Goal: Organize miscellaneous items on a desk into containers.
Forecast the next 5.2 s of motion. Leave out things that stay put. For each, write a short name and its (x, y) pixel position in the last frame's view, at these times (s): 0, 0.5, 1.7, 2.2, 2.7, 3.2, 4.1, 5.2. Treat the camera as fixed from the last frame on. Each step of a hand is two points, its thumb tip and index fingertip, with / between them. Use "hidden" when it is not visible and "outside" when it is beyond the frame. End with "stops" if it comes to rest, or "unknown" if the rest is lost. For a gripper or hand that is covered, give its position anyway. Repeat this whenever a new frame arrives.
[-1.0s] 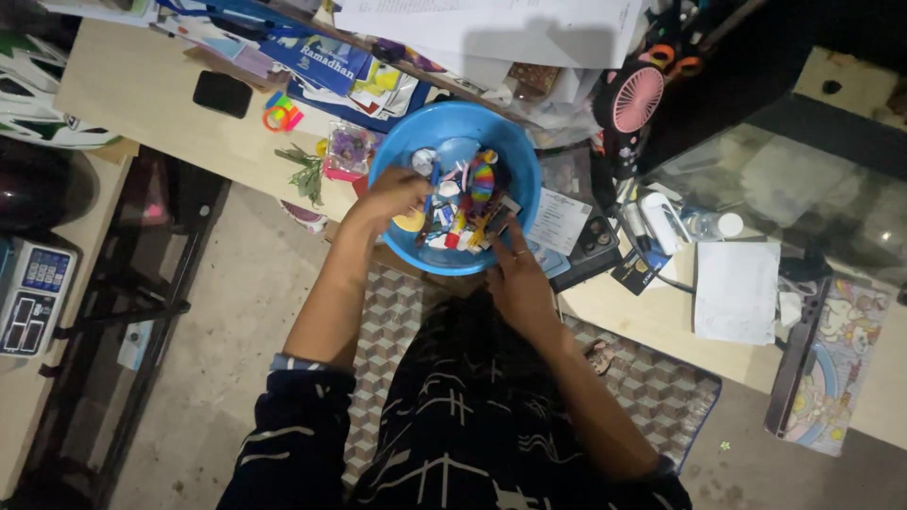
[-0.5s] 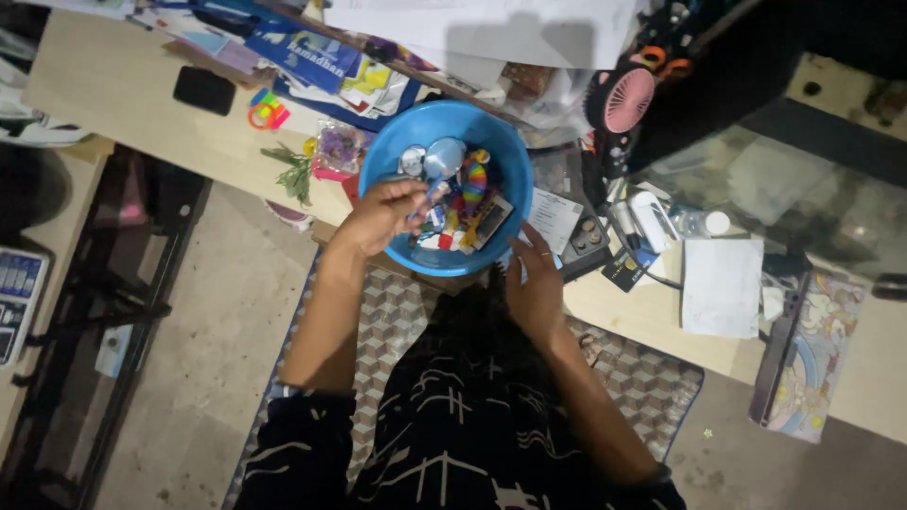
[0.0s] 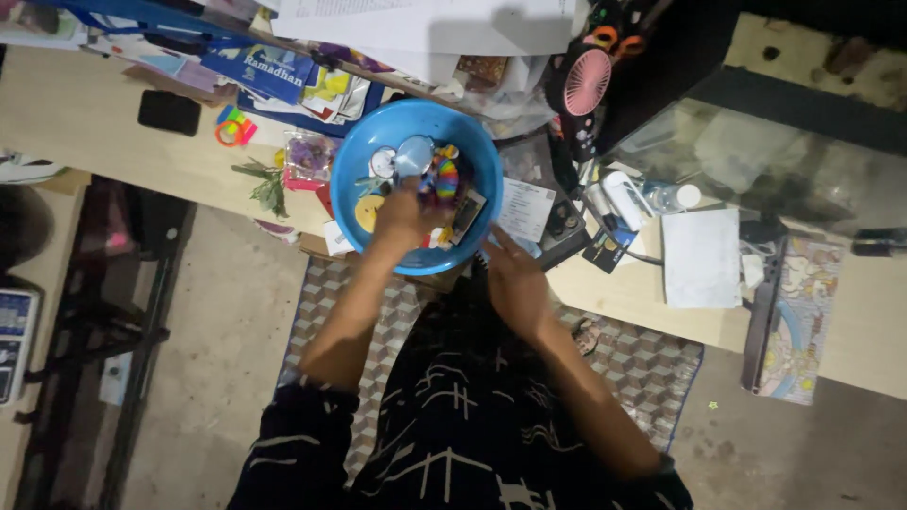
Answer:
blue pencil: hidden hidden (384, 185) (426, 189) (467, 193) (408, 149) hidden hidden
small flat black box: (469, 211) (469, 211) (403, 174) (423, 160) stops
rainbow slug toy: (446, 177) (446, 177) (446, 177) (446, 177) (446, 177) (446, 177) (476, 184) hidden
yellow toy fork: (456, 207) (456, 207) (456, 207) (456, 207) (456, 207) (456, 207) (475, 204) (410, 234)
translucent round capsule: (414, 154) (414, 154) (414, 154) (414, 154) (414, 154) (414, 154) (446, 156) hidden
left hand: (445, 209)/(423, 184) (461, 223)/(433, 212) (389, 191)/(372, 188) (450, 185)/(457, 156) (466, 200)/(475, 187) (416, 155)/(418, 142) (428, 180)/(443, 157) (465, 218)/(470, 194)
right hand: (495, 265)/(482, 241) (488, 265)/(480, 230) (489, 261)/(481, 229) (494, 262)/(483, 229) (498, 261)/(482, 232) (497, 261)/(483, 231) (488, 264)/(478, 221) (480, 263)/(476, 223)

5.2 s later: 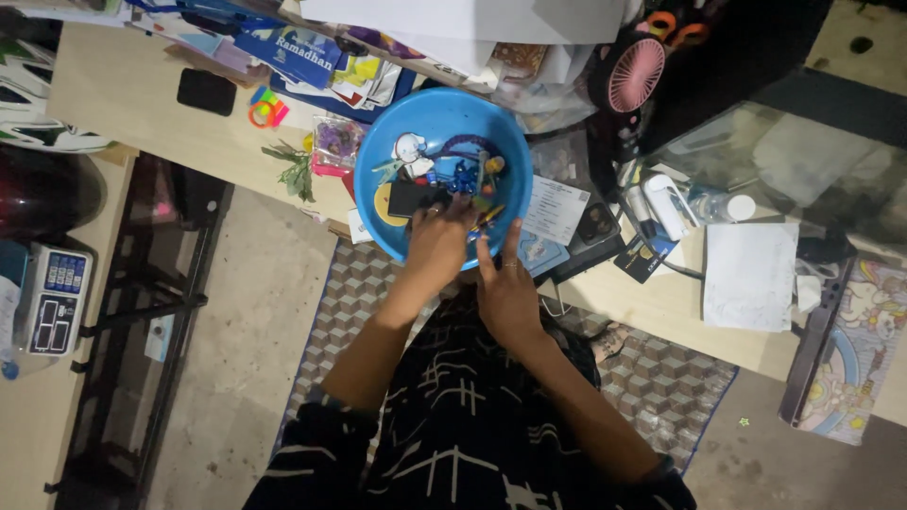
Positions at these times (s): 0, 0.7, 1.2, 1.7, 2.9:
blue pencil: hidden (423, 209) (538, 239) (639, 322) hidden
unicorn pencil case: (848, 347) (848, 347) (848, 347) (848, 347) (795, 424)
left hand: (471, 232)/(478, 208) (425, 215)/(433, 194) (530, 252)/(534, 250) (620, 328)/(617, 320) (680, 356)/(681, 347)
right hand: (486, 277)/(483, 238) (485, 272)/(489, 231) (536, 299)/(562, 256) (684, 373)/(765, 376) (675, 392)/(747, 364)

